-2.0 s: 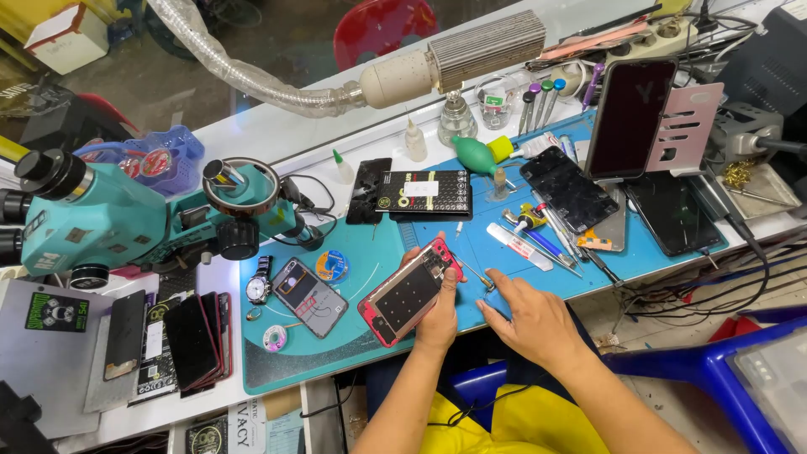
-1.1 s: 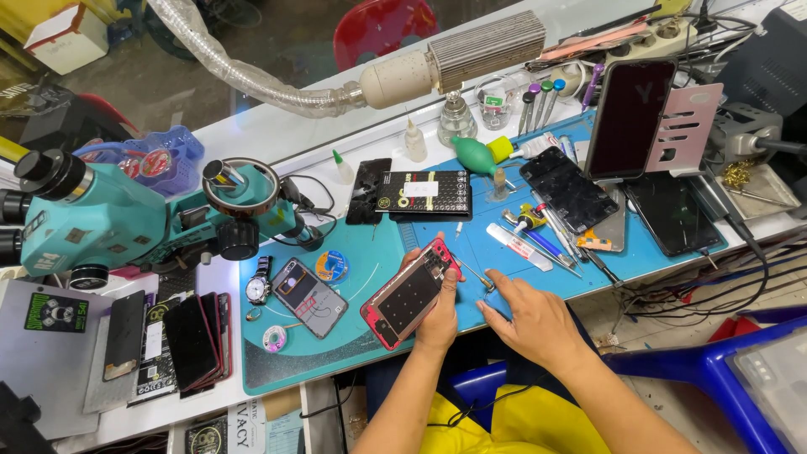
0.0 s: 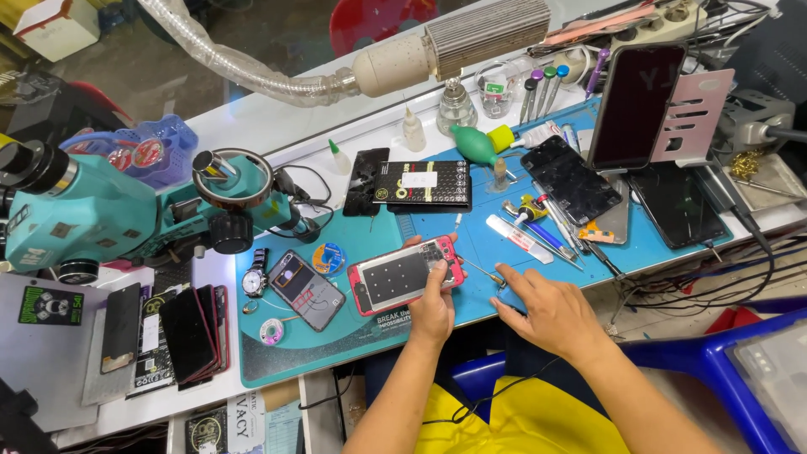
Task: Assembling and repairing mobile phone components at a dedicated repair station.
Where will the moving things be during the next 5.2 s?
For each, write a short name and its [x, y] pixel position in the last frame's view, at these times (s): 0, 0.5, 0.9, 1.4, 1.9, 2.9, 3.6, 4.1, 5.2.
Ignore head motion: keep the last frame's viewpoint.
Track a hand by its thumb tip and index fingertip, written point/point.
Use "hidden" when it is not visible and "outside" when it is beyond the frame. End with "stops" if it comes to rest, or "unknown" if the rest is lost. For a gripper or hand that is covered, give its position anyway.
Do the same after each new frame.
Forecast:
left hand: [442, 260]/[418, 239] [449, 262]/[424, 240] [451, 264]/[427, 240] [443, 258]/[410, 235] [457, 259]/[411, 238] [460, 261]/[420, 243] [462, 262]/[423, 242] [473, 261]/[434, 243] [466, 261]/[426, 241]

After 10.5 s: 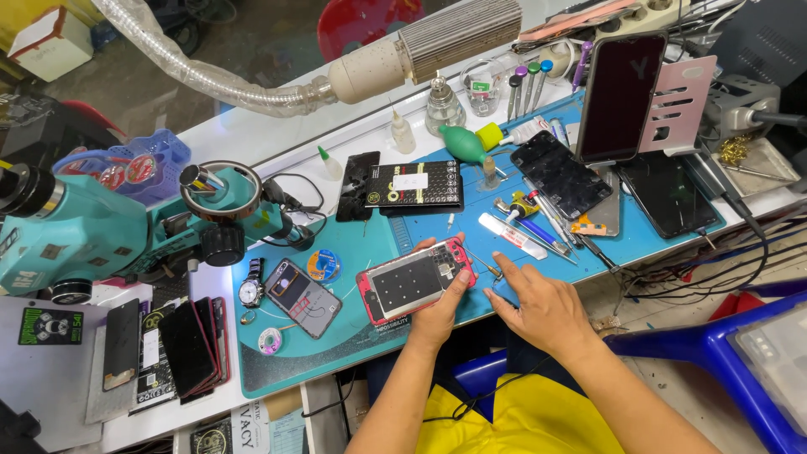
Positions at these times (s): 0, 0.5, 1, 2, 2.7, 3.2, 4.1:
red disassembled phone: [415, 281] [412, 278] [412, 278] [407, 265] [409, 245] [412, 246] [388, 234]
small metal screwdriver: [487, 266] [490, 256] [486, 266] [503, 255] [492, 262] [492, 263] [464, 265]
left hand: [465, 270]/[432, 240] [459, 267]/[430, 240] [448, 265]/[424, 237] [450, 263]/[431, 246] [452, 262]/[441, 249] [456, 264]/[446, 248] [414, 244]/[395, 226]
right hand: [488, 295]/[494, 257] [490, 290]/[499, 254] [488, 296]/[494, 259] [505, 286]/[513, 245] [501, 292]/[504, 256] [501, 293]/[503, 258] [477, 292]/[475, 259]

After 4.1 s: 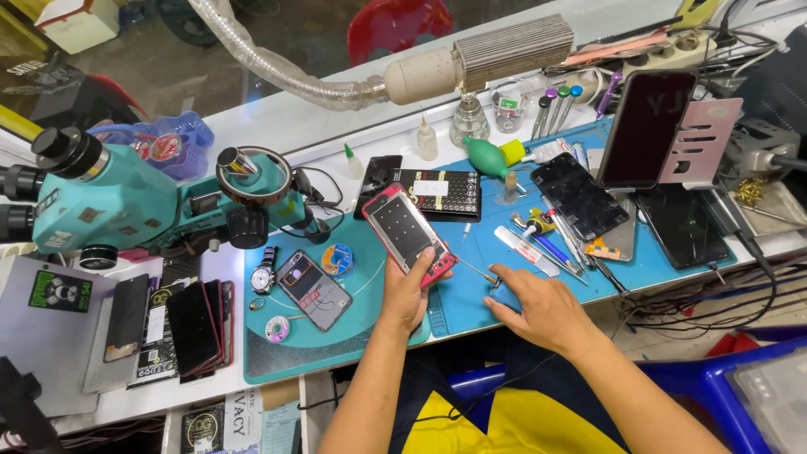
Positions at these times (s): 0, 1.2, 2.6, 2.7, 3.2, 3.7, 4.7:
red disassembled phone: [409, 235] [412, 233] [423, 236] [424, 236] [428, 238] [421, 238] [427, 242]
left hand: [433, 247]/[415, 228] [434, 249]/[406, 224] [443, 255]/[417, 228] [444, 257]/[419, 230] [446, 259]/[423, 232] [443, 253]/[417, 227] [454, 258]/[427, 234]

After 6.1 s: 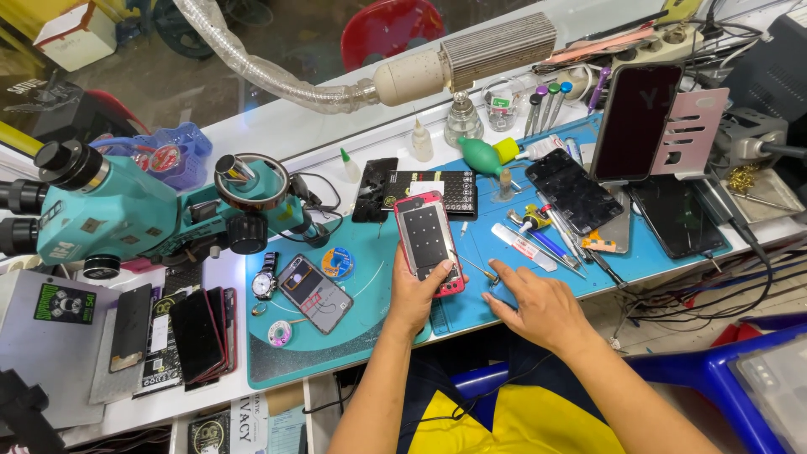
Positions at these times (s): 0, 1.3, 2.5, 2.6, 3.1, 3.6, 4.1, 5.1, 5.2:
small metal screwdriver: [482, 270] [485, 266] [476, 256] [475, 255] [476, 258] [478, 254] [476, 257] [491, 246] [488, 263]
left hand: [455, 262]/[432, 240] [453, 265]/[434, 243] [437, 245]/[407, 220] [440, 247]/[410, 221] [444, 247]/[419, 228] [442, 248]/[418, 231] [447, 248]/[422, 228] [444, 247]/[424, 230] [440, 244]/[421, 229]
right hand: [489, 299]/[490, 264] [487, 295]/[493, 260] [484, 284]/[483, 252] [482, 285]/[482, 254] [482, 286]/[482, 255] [482, 281]/[484, 251] [482, 285]/[482, 254] [491, 280]/[493, 248] [492, 291]/[495, 258]

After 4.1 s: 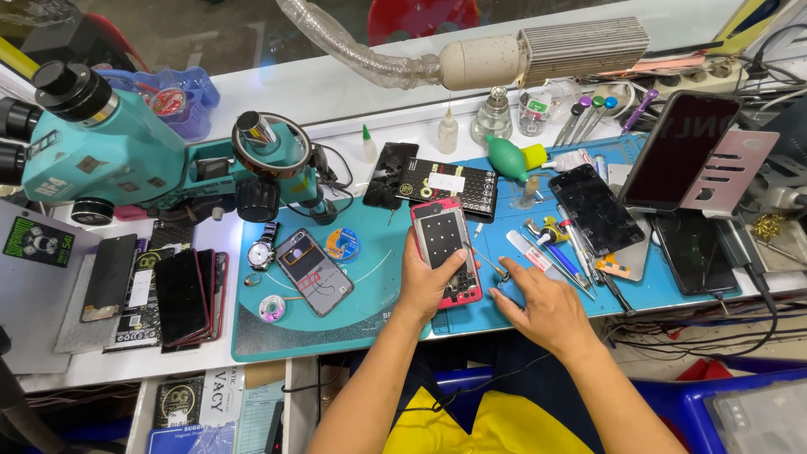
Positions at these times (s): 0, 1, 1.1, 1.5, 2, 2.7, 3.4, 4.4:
small metal screwdriver: [492, 265] [510, 256] [504, 273] [498, 273] [498, 273] [502, 268] [524, 276] [483, 272]
right hand: [494, 294]/[499, 263] [505, 291]/[511, 258] [504, 302]/[511, 268] [502, 303]/[507, 269] [502, 303]/[507, 271] [504, 301]/[511, 268] [523, 310]/[525, 280] [489, 297]/[482, 283]

